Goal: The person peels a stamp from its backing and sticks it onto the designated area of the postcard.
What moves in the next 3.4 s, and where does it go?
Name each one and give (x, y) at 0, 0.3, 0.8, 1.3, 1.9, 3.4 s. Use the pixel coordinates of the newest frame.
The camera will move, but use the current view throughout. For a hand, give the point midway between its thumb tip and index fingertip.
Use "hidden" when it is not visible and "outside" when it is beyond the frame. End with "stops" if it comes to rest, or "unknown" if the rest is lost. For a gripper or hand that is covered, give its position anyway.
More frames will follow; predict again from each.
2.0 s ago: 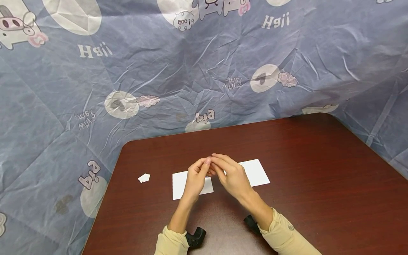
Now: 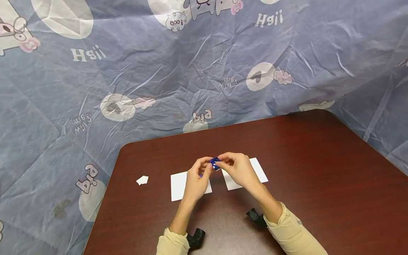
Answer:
blue stamp with white back: (215, 164) (221, 156) (227, 151) (234, 148) (245, 146) (253, 160)
left hand: (216, 163) (225, 166) (244, 185) (242, 193) unknown
right hand: (221, 162) (228, 154) (234, 149) (242, 145) (252, 144) (261, 158)

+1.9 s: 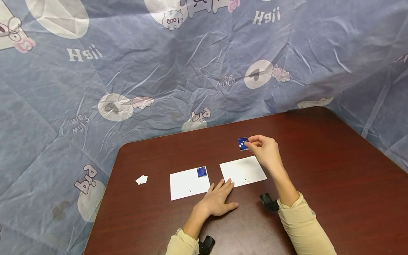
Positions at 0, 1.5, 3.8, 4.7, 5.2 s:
blue stamp with white back: (244, 145) (252, 159) (251, 162) stops
right hand: (251, 143) (259, 156) (257, 160) stops

